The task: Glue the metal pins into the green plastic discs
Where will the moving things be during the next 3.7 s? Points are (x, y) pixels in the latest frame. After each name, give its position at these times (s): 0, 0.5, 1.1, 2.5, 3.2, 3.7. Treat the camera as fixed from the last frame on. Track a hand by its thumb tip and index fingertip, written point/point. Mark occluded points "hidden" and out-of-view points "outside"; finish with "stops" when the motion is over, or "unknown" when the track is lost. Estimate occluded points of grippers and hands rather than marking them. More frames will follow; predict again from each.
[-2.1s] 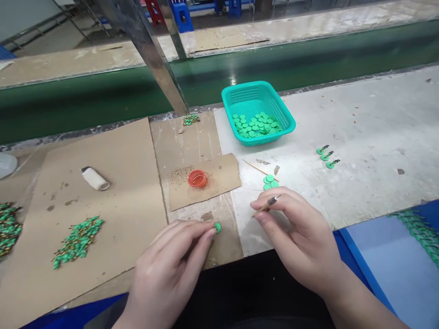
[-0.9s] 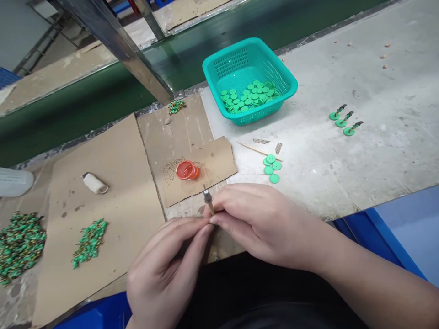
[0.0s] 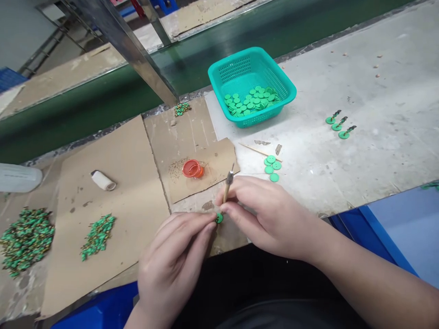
wooden glue applicator with metal tip: (227, 189) (220, 200) (225, 204) (257, 195) stops
green disc with pin attached: (219, 218) (219, 219) (219, 220) outside outside outside
left hand: (208, 227)/(218, 222) (208, 229)/(216, 224) (208, 225)/(216, 222) (139, 301)/(165, 303) (125, 319)/(163, 306) (141, 311)/(171, 318)
right hand: (222, 206)/(224, 217) (217, 217)/(213, 225) (223, 214)/(215, 223) (245, 203)/(242, 211) stops

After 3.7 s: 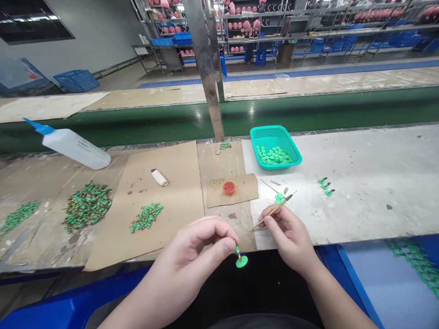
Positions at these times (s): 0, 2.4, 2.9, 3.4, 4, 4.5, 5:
wooden glue applicator with metal tip: (273, 211) (308, 235) (292, 206) (254, 221) (255, 220) (258, 256) (255, 264)
green disc with pin attached: (241, 260) (329, 198) stops
green plastic disc: (279, 209) (279, 209) (277, 202) (262, 208) (240, 218) (236, 217) (236, 217)
green and gold metal pin: hidden hidden hidden (180, 242) hidden hidden (219, 267)
right hand: (265, 214)/(262, 221) (294, 218)/(281, 212) (281, 208)/(279, 210) (249, 221)/(246, 231) (248, 220)/(243, 223) (231, 243)/(231, 247) (225, 260)/(227, 274)

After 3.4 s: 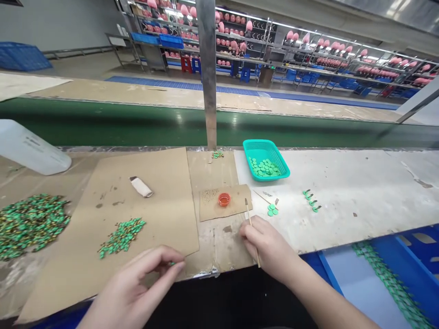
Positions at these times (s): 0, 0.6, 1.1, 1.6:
wooden glue applicator with metal tip: (252, 234) (253, 233) (261, 271) (264, 279)
green plastic disc: (257, 220) (237, 230) stops
green and gold metal pin: (171, 264) hidden hidden (227, 289)
left hand: (187, 266)/(180, 270) (206, 267)/(206, 272) (214, 279)/(217, 284) (225, 292)/(236, 283)
right hand: (247, 234)/(244, 244) (245, 233)/(241, 236) (233, 259)/(232, 264) (239, 280)/(232, 296)

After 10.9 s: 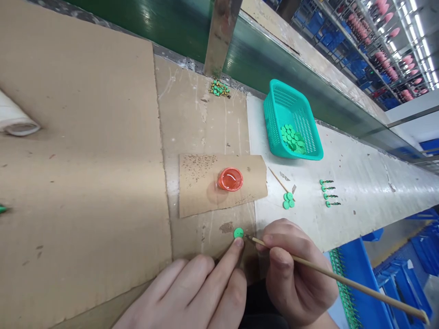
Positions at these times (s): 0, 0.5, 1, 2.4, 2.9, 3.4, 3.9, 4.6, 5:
wooden glue applicator with metal tip: (333, 276) (336, 277) (318, 268) (320, 230) (315, 225) (317, 226) (317, 232) (299, 236) (289, 243)
green plastic disc: (239, 233) (239, 233) (239, 233) (239, 233) (239, 233) (239, 233) (239, 233) (238, 243) hidden
right hand: (273, 251)/(262, 249) (279, 253)/(265, 247) (272, 242)/(263, 231) (301, 241)/(329, 231) (298, 237)/(309, 234) (302, 237)/(313, 238) (303, 242)/(312, 242) (294, 255)/(298, 261) (284, 259)/(287, 266)

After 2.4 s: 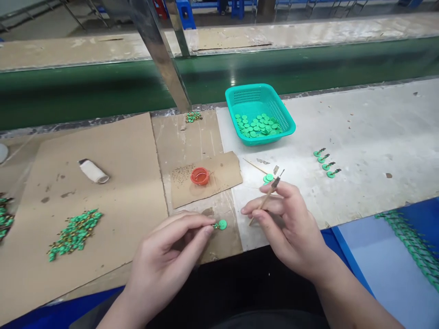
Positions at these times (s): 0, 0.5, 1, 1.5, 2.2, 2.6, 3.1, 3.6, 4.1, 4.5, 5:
wooden glue applicator with metal tip: (265, 199) (269, 197) (269, 198) (269, 202) (244, 207) (239, 215) (233, 241) (244, 223) (230, 239) (244, 198) (240, 204)
green and gold metal pin: (215, 226) (219, 223) (221, 224) (222, 224) (224, 224) hidden hidden hidden hidden (223, 224) (225, 225)
left hand: (207, 226)/(214, 227) (212, 226)/(217, 226) (214, 228)/(219, 227) (217, 233)/(224, 231) stops
right hand: (256, 212)/(261, 197) (257, 211)/(256, 205) (258, 210)/(258, 207) (257, 214)/(255, 210) (238, 222)/(233, 224) (233, 227)/(228, 230) (236, 231)/(224, 241) (238, 230)/(228, 236) (236, 232)/(223, 242) (239, 213)/(232, 221) (235, 217)/(231, 227)

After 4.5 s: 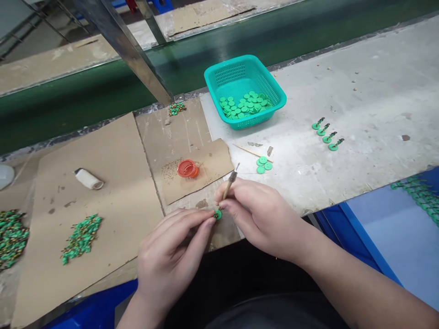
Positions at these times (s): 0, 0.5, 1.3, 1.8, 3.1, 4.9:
wooden glue applicator with metal tip: (229, 186) (226, 192) (217, 190) (260, 184) (250, 192) (252, 240)
green plastic disc: (218, 214) (219, 215) (219, 215) (188, 270) hidden (389, 141)
green and gold metal pin: (215, 215) (216, 214) (189, 249) (150, 301) hidden (392, 130)
left hand: (208, 221)/(214, 221) (208, 222)/(215, 221) (208, 221)/(214, 220) (173, 252)/(184, 259) unknown
right hand: (225, 202)/(217, 212) (222, 207)/(217, 219) (219, 204)/(214, 216) (245, 197)/(243, 204) (237, 206)/(239, 210) (246, 246)/(263, 264)

